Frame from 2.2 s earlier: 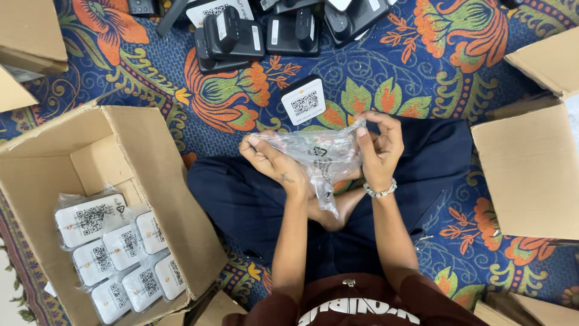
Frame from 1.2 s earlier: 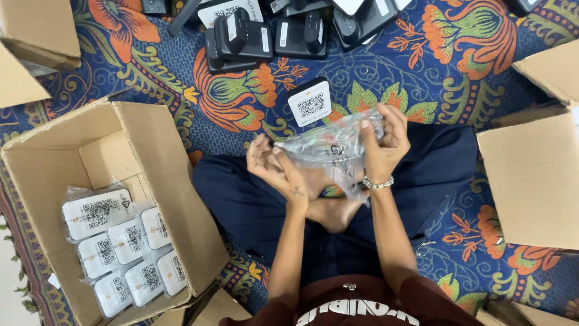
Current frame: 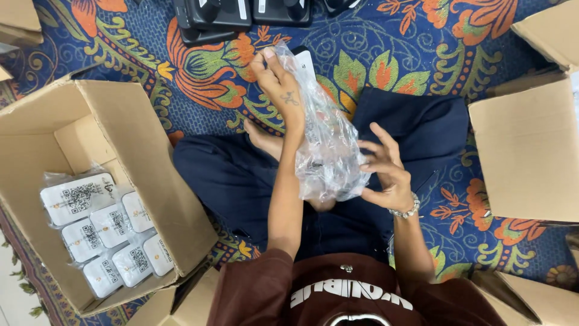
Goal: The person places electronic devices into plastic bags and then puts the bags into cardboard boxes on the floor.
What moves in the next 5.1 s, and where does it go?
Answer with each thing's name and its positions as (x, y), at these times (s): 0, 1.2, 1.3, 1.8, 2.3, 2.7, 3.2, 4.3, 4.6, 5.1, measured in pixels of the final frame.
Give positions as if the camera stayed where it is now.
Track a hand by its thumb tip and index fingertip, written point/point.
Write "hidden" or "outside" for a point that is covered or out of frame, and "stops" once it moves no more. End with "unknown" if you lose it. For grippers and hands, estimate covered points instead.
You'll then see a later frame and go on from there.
clear plastic bag: (324, 140) (417, 136) (418, 139) (411, 111) (395, 108) (398, 111) (407, 111) (401, 126) (395, 126) (395, 123)
left hand: (269, 52)/(273, 52) (343, 93)/(344, 97) (349, 95)/(354, 96) (362, 92)/(355, 68) (346, 92)/(340, 72) (344, 100)/(337, 79) (345, 87)/(342, 67) (340, 145)/(340, 122) (338, 135)/(340, 122) (329, 139)/(328, 113)
right hand: (359, 191)/(364, 166) (502, 127)/(513, 127) (502, 125)/(512, 125) (492, 86)/(501, 89) (460, 87)/(484, 88) (432, 138)/(452, 117) (457, 152)/(460, 148) (447, 139)/(448, 147) (442, 121)/(446, 122) (459, 112)/(457, 118)

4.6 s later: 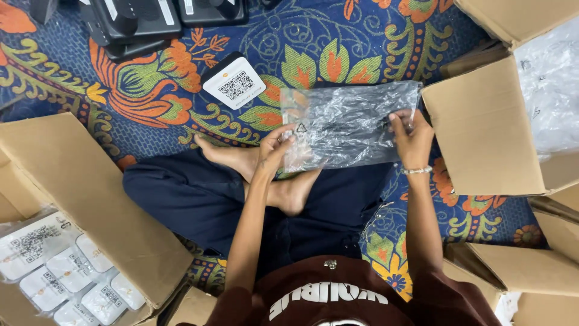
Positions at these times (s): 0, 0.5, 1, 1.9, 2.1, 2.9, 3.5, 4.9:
clear plastic bag: (348, 125) (348, 123) (340, 125) (172, 116) (154, 142) (90, 159) (96, 182) (88, 165)
left hand: (293, 140)/(294, 126) (284, 147)/(279, 120) (277, 132)/(272, 119) (101, 147)/(67, 127) (86, 189)/(44, 176) (215, 169)/(176, 142) (174, 146)/(144, 125) (150, 116)/(154, 107)
right hand: (392, 116)/(396, 116) (408, 104)/(407, 111) (412, 99)/(408, 105) (244, 32)/(241, 35) (220, 39)/(219, 40) (187, 82)/(191, 83) (178, 95)/(182, 103) (209, 99)/(192, 77)

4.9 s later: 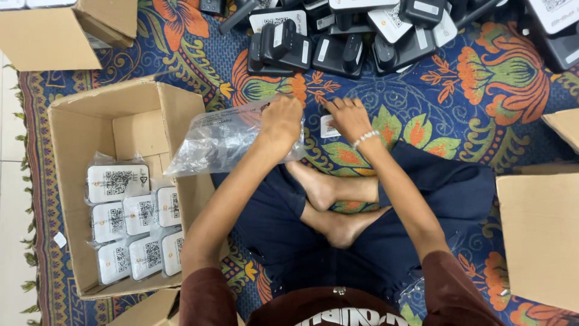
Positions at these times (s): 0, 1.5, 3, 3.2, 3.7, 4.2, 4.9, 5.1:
clear plastic bag: (231, 138) (322, 114) (343, 137) (343, 126) (344, 126) (338, 127) (338, 144) (339, 151)
small black device with white QR code face: (337, 125) (336, 122) (334, 124) (337, 124) (344, 123) (338, 125) (338, 142) (339, 148)
left hand: (291, 119)/(295, 115) (344, 156)/(360, 126) (323, 161)/(322, 157) (308, 140)/(309, 134) (321, 130)/(324, 112) (310, 125)/(316, 89) (312, 139)/(319, 118) (308, 154)/(324, 130)
right hand: (329, 126)/(326, 106) (368, 140)/(366, 133) (381, 159)/(373, 135) (393, 115)/(378, 114) (369, 127)/(367, 109) (361, 115)/(365, 108) (360, 136)/(350, 119) (366, 148)/(359, 124)

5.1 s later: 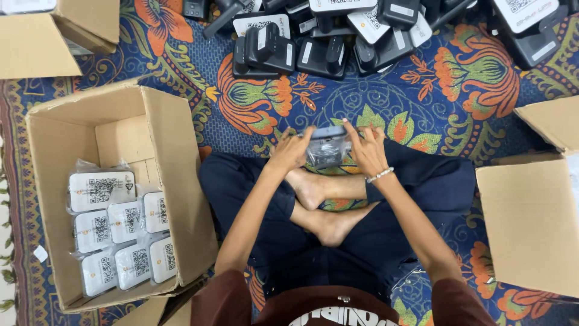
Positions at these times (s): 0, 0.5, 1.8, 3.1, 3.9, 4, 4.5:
clear plastic bag: (327, 148) (327, 143) (234, 139) (89, 197) (91, 185) stops
small black device with white QR code face: (327, 145) (327, 145) (235, 138) (89, 197) (91, 186) stops
large bagged QR code device: (102, 190) (102, 190) (102, 190) (135, 187) (137, 175) stops
left hand: (297, 153)/(312, 128) (324, 189)/(337, 165) (250, 155)/(242, 137) (136, 190)/(117, 183) (127, 135)/(86, 134) (157, 115)/(118, 103) (390, 150)/(385, 119)
right hand: (354, 144)/(346, 121) (334, 147)/(339, 114) (265, 146)/(247, 132) (218, 215)/(207, 206) (290, 184)/(293, 160) (327, 167)/(333, 147) (481, 109)/(482, 104)

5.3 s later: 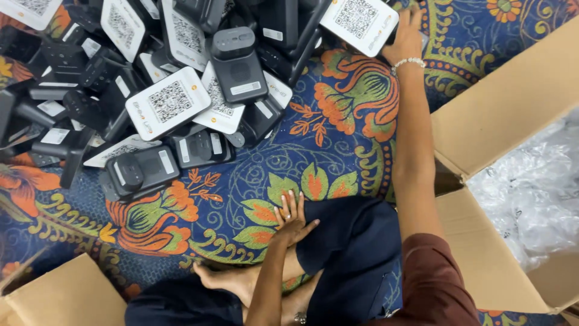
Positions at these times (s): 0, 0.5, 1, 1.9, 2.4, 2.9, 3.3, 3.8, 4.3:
small black device with white QR code face: (409, 41) (370, 100) (301, 211) (251, 230) (245, 224) stops
large black device with white QR code face: hidden (311, 105) (335, 118) stops
clear plastic bag: hidden hidden hidden hidden hidden hidden outside (535, 234) (328, 314)
left hand: (319, 222)/(299, 193) (320, 217)/(298, 190) (281, 220)/(293, 208) (242, 237)/(229, 224) (333, 262)/(353, 257) (349, 251)/(365, 241) (352, 252)/(366, 242) (358, 270)/(364, 254) outside/(306, 293)
right hand: (380, 39)/(398, 8) (351, 121)/(372, 106) (309, 228)/(312, 205) (283, 238)/(283, 210) (551, 243)/outside (514, 209)/(548, 198) outside outside (348, 263)/(341, 256)

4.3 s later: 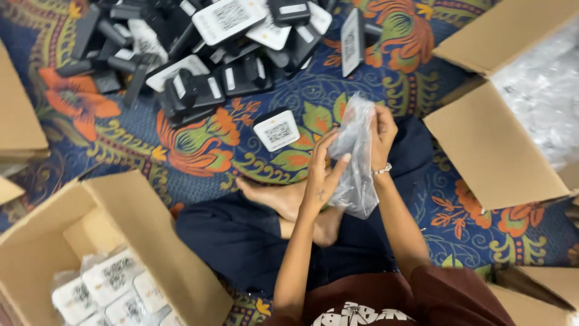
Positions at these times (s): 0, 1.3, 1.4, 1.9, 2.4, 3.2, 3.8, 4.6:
clear plastic bag: (355, 156) (314, 176) (315, 183) (296, 184) (294, 183) (314, 155) (321, 168) (311, 184)
left hand: (349, 156)/(339, 133) (294, 166)/(297, 158) (295, 165)/(290, 153) (283, 170)/(249, 142) (293, 164)/(243, 144) (298, 170)/(256, 152) (285, 166)/(285, 156) (288, 156)/(271, 140)
right hand: (371, 111)/(366, 109) (340, 127)/(338, 125) (343, 130)/(342, 127) (346, 140)/(346, 143) (339, 151)/(340, 151) (362, 119)/(369, 112) (363, 118)/(368, 110) (324, 131)/(324, 122)

